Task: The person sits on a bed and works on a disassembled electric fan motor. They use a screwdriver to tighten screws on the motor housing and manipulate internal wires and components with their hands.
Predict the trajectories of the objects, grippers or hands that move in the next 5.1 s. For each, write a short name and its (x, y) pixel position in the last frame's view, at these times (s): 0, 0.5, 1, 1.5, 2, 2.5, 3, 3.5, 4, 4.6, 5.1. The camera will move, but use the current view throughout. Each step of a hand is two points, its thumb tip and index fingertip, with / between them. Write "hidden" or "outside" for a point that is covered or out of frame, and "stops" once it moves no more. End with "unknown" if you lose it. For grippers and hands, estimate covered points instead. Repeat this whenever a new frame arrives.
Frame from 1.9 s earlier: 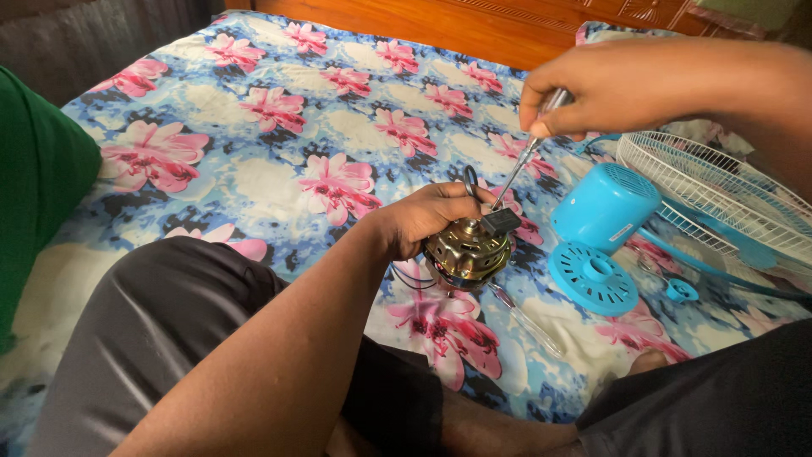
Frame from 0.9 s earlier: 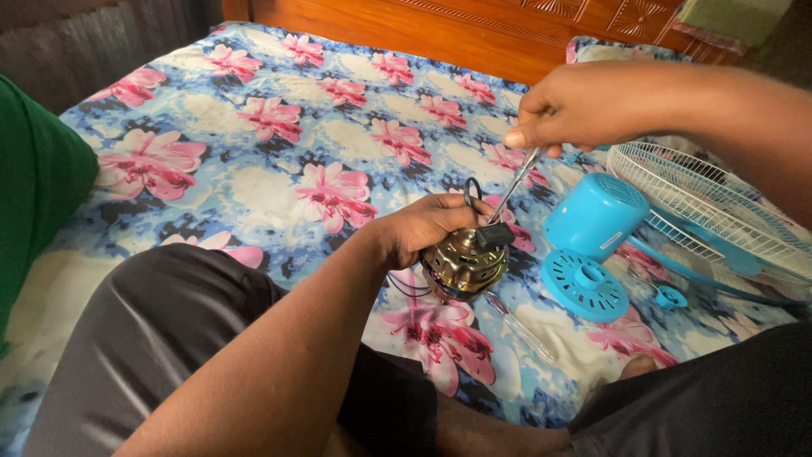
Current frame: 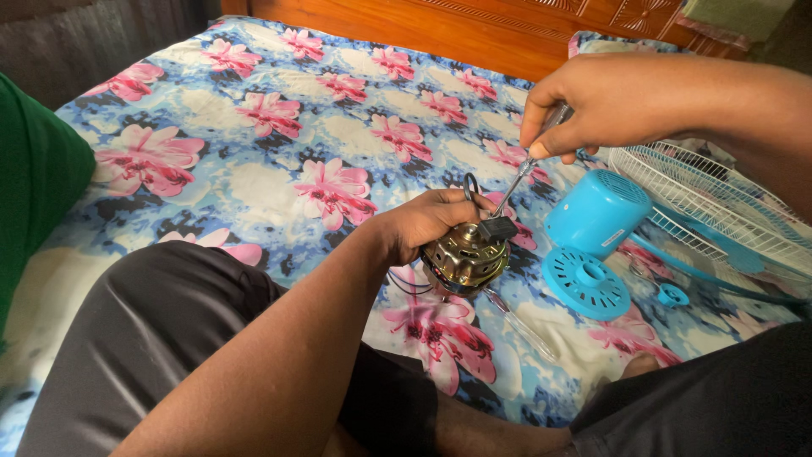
clear screwdriver with gold cap: (528, 163) (527, 159) (530, 162) (521, 159) (523, 156) (517, 154) (518, 155) (518, 158) (521, 157) (577, 124) (560, 336)
left hand: (478, 220)/(493, 210) (477, 219)/(491, 213) (479, 221)/(492, 213) (480, 222)/(494, 214) (477, 219)/(492, 211) (478, 218)/(493, 213) (478, 213)/(491, 209) (480, 215)/(493, 213) (482, 213)/(495, 211) (486, 213)/(500, 211) (494, 209)/(502, 212)
right hand: (532, 158)/(531, 143) (534, 161)/(527, 143) (544, 165)/(529, 148) (517, 149)/(529, 136) (518, 145)/(529, 134) (527, 157)/(513, 135) (517, 155)/(508, 140) (526, 149)/(546, 141) (530, 154)/(549, 139) (594, 124)/(605, 127) (512, 229)/(513, 215)

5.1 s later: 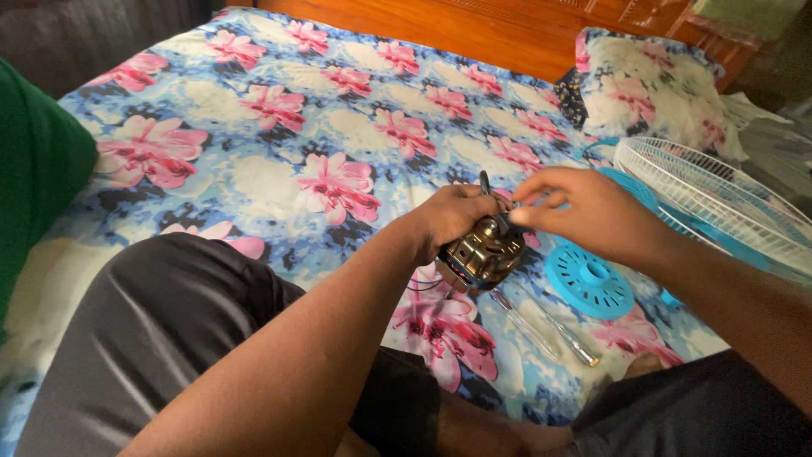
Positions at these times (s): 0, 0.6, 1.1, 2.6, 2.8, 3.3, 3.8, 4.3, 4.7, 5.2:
brass-coloured fan motor: (483, 251) (493, 250) (494, 250) (496, 253) stops
right hand: (519, 228)/(519, 213) (525, 229)/(519, 218) (535, 214)/(523, 214) (536, 216)/(523, 215) (540, 213)/(525, 213) (532, 224)/(521, 217) (524, 235)/(522, 218) (531, 216)/(531, 217) (526, 216)/(538, 215) (524, 217)/(534, 218)

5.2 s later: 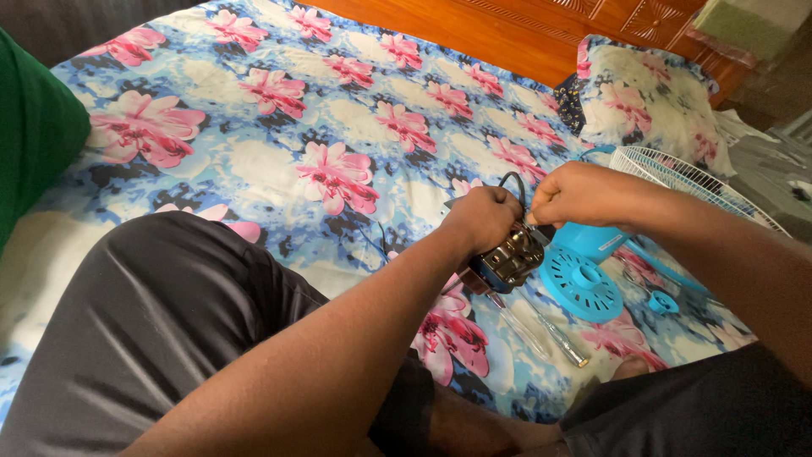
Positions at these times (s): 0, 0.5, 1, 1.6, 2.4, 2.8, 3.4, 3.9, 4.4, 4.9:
brass-coloured fan motor: (507, 258) (506, 257) (506, 256) (489, 250) (485, 251) (488, 253) (504, 264) (491, 252) stops
clear screwdriver with gold cap: (558, 338) (558, 338) (558, 338) (614, 194) (597, 172) (593, 160) (588, 148) (627, 292) (607, 277) (599, 275)
left hand: (517, 210)/(518, 216) (515, 210)/(517, 215) (514, 206)/(518, 212) (504, 211)/(517, 208) (501, 210)/(511, 205) (503, 213)/(514, 209) (521, 228)/(527, 223) (506, 206)/(496, 209) (501, 209)/(497, 192) (512, 217)/(529, 194)
right hand: (534, 222)/(543, 224) (538, 214)/(545, 215) (554, 197)/(567, 210) (622, 193)/(614, 201) (602, 171)/(583, 167) (586, 164)/(574, 156) (595, 88)/(592, 108) (528, 226)/(547, 236) (538, 219)/(523, 213) (541, 221)/(520, 207)

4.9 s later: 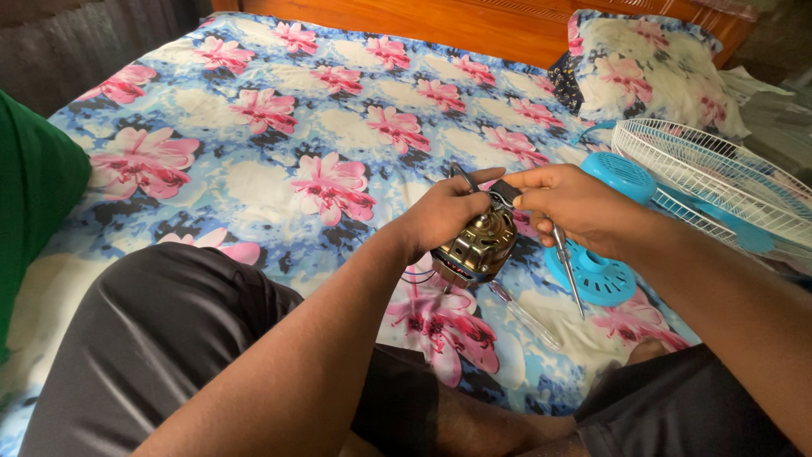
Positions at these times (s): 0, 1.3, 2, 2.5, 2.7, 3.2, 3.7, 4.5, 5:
clear screwdriver with gold cap: (563, 254) (555, 218) (574, 205) (573, 209) (578, 211) (565, 241) (565, 238) (551, 146) (552, 140)
left hand: (488, 203)/(505, 178) (501, 222)/(504, 205) (512, 224)/(508, 191) (491, 208)/(483, 178) (501, 209)/(492, 185) (481, 190)/(479, 186) (481, 184)/(494, 182) (488, 203)/(500, 180) (487, 204)/(500, 180)
right hand: (517, 203)/(497, 191) (475, 187)/(481, 165) (536, 165)/(524, 146) (542, 161)/(532, 149) (538, 159)/(533, 149) (506, 195)/(509, 190) (513, 191)/(504, 185) (597, 96)/(581, 90) (575, 96)/(562, 88)

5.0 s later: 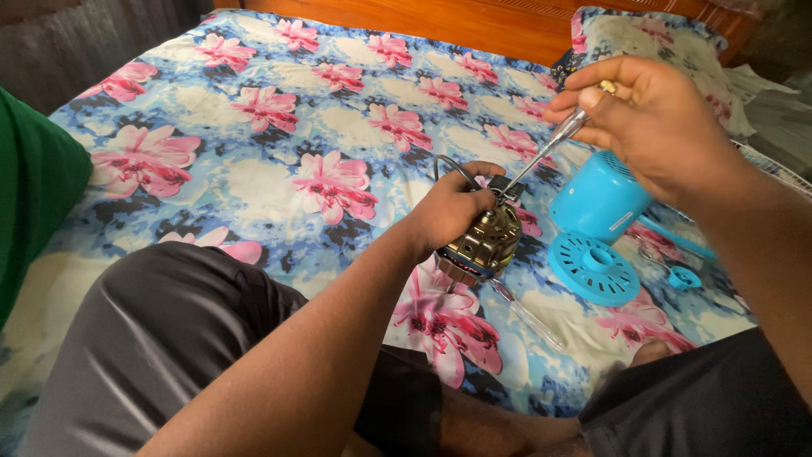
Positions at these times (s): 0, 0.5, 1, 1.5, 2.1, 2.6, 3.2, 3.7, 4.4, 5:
clear screwdriver with gold cap: (557, 137) (550, 137) (538, 141) (551, 144) (558, 145) (545, 150) (548, 155) (541, 152) (540, 162) (545, 161)
left hand: (490, 202)/(503, 178) (488, 201)/(500, 179) (489, 201)/(501, 178) (508, 215)/(524, 191) (502, 209)/(517, 187) (491, 202)/(505, 179) (507, 214)/(522, 193) (497, 203)/(509, 183) (495, 206)/(509, 184) (501, 210)/(516, 185)
right hand: (579, 93)/(567, 85) (551, 125)/(551, 118) (526, 130)/(530, 111) (538, 129)/(562, 127) (550, 131)/(577, 134) (541, 162)/(545, 149) (535, 161)/(549, 154) (545, 163)/(538, 145) (544, 162)/(564, 156) (550, 161)/(570, 157)

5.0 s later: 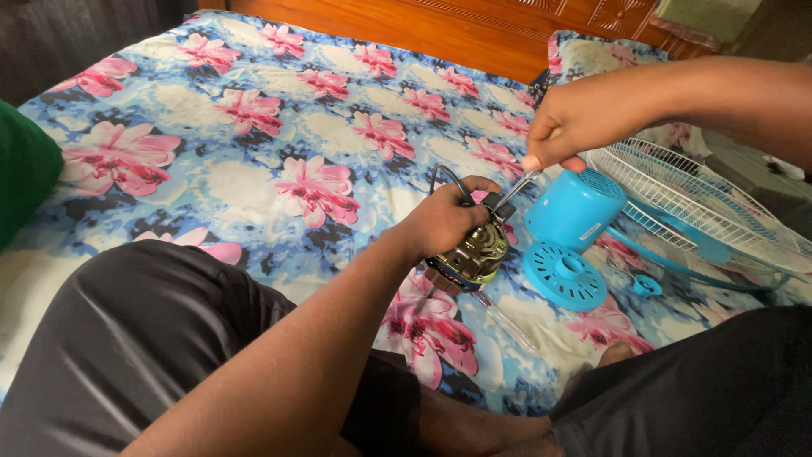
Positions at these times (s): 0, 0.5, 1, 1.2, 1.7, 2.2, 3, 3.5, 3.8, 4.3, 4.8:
brass-coloured fan motor: (471, 254) (470, 256) (466, 255) (470, 254) (475, 258) (473, 255) (450, 225) (443, 229) (445, 234) (446, 230) (452, 231)
clear screwdriver with gold cap: (532, 174) (540, 170) (531, 186) (528, 181) (534, 190) (554, 164) (553, 278) stops
U-shaped metal bracket: hidden hidden hidden hidden hidden hidden (489, 236) (489, 236) (489, 236) (486, 231) (514, 206)
left hand: (486, 219)/(500, 196) (488, 220)/(500, 201) (483, 215)/(496, 197) (486, 217)/(499, 198) (493, 222)/(505, 204) (490, 217)/(498, 195) (437, 174)/(456, 190) (426, 187)/(441, 200) (440, 184)/(448, 197) (432, 173)/(450, 194) (431, 178)/(451, 187)
right hand: (534, 174)/(551, 172) (521, 166)/(562, 166) (529, 193)/(549, 190) (536, 193)/(542, 180) (533, 197)/(553, 199) (535, 171)/(557, 189) (512, 244)/(512, 247) (514, 258)/(516, 263) (515, 241)/(515, 221) (480, 228)/(490, 228) (536, 187)/(541, 212)

